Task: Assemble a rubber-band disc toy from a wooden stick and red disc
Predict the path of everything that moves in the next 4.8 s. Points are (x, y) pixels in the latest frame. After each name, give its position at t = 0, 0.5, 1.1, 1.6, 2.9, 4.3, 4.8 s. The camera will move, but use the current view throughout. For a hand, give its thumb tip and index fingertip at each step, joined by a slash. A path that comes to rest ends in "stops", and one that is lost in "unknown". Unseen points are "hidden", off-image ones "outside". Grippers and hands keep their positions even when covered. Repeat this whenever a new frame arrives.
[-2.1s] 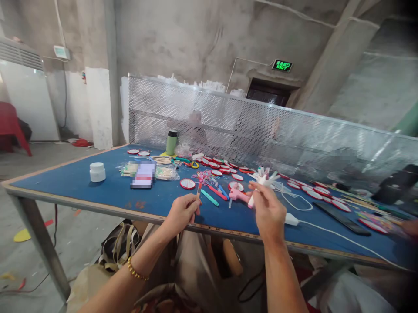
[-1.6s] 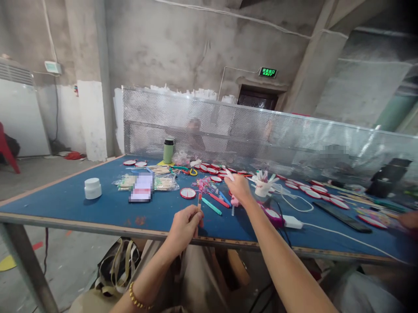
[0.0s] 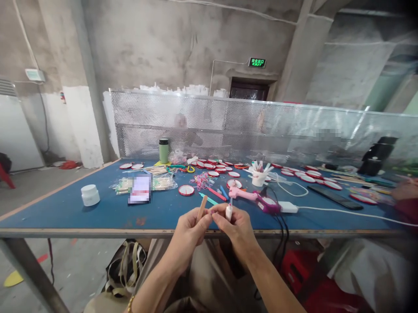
wooden craft stick: (201, 210) (191, 211) (186, 208) (191, 208) (178, 205) (182, 196) (185, 193)
white and pale pink marker: (229, 211) (225, 216) (208, 220) (209, 217) (199, 217) hidden hidden
small translucent pink marker cap: (210, 212) (205, 211) (197, 203) (201, 203) (189, 199) hidden hidden
left hand: (212, 213)/(212, 221) (206, 213)/(205, 215) (198, 205)/(203, 206) (205, 206)/(207, 210) (191, 205)/(194, 208) (184, 196)/(184, 202) (189, 194)/(189, 198)
right hand: (213, 213)/(210, 215) (217, 219)/(214, 221) (212, 226)/(211, 238) (214, 221)/(209, 217) (199, 219)/(196, 224) (263, 132)/(263, 138) unknown

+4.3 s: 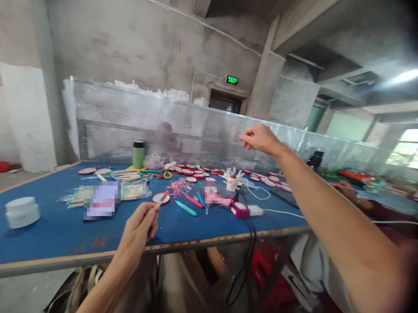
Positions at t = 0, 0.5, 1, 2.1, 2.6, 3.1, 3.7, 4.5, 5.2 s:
wooden craft stick: (157, 206) (160, 202) (167, 202) (178, 183) (186, 170) (179, 184) (170, 204) (169, 205) (173, 202)
dark pink marker: hidden hidden (236, 172) (188, 209) (203, 212) (212, 227) (212, 215) (197, 208) (195, 210)
left hand: (159, 207)/(159, 213) (166, 204)/(166, 207) (168, 205)/(171, 211) (188, 189)/(183, 195) (197, 176)/(191, 181) (202, 181)/(201, 186) (177, 204)/(175, 208) (176, 204)/(176, 209) (179, 210)/(181, 211)

